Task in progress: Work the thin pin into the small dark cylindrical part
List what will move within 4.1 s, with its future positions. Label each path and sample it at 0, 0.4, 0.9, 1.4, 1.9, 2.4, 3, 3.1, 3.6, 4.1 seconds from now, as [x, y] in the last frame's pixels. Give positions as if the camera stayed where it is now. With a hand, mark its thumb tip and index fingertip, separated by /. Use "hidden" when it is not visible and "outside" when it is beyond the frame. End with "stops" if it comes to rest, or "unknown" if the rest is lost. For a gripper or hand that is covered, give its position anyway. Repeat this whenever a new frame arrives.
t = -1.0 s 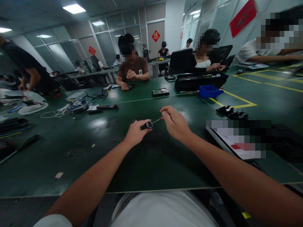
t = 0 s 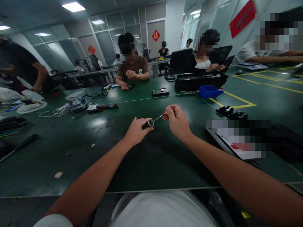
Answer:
right hand: [168, 107]/[165, 111] [163, 113]/[162, 113] [163, 111]/[160, 112] [168, 106]/[166, 112] [166, 107]/[165, 111] [163, 108]/[166, 113] [162, 114]/[161, 116] [162, 114]/[161, 118] [162, 114]/[159, 116] [169, 107]/[167, 113]

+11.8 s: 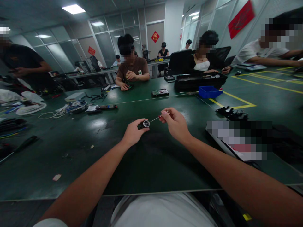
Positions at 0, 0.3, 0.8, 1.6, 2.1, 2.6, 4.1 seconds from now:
left hand: [148, 129]/[148, 120] [148, 129]/[149, 120] [149, 130]/[151, 121] [148, 128]/[150, 119] [149, 130]/[152, 121] [149, 131]/[151, 122] [148, 126]/[147, 127]

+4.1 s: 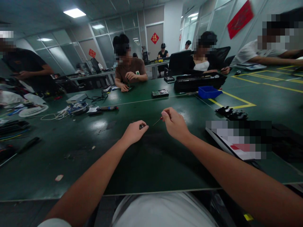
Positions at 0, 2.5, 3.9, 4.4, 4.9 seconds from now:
small dark cylindrical part with silver rim: [142, 126] hidden hidden [40, 141] [112, 121]

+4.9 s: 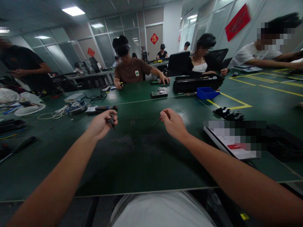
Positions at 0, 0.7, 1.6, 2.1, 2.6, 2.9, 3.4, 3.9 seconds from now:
small dark cylindrical part with silver rim: [111, 120] [148, 126] [146, 125] stops
left hand: [112, 119]/[115, 114] [149, 131]/[152, 124] [150, 129]/[151, 120] stops
right hand: [162, 112]/[161, 116] [162, 112]/[161, 116] [160, 112]/[161, 116] [162, 112]/[159, 118] [160, 113]/[159, 113] [167, 109]/[165, 114] stops

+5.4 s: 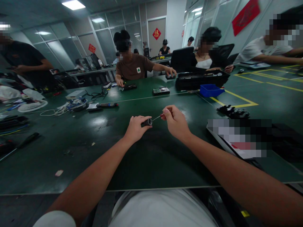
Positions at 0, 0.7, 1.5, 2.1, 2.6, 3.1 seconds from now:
left hand: [151, 126]/[152, 118] [150, 125]/[150, 117] [150, 127]/[151, 118] [150, 127]/[149, 119] [150, 124]/[148, 119] [151, 129]/[151, 129]

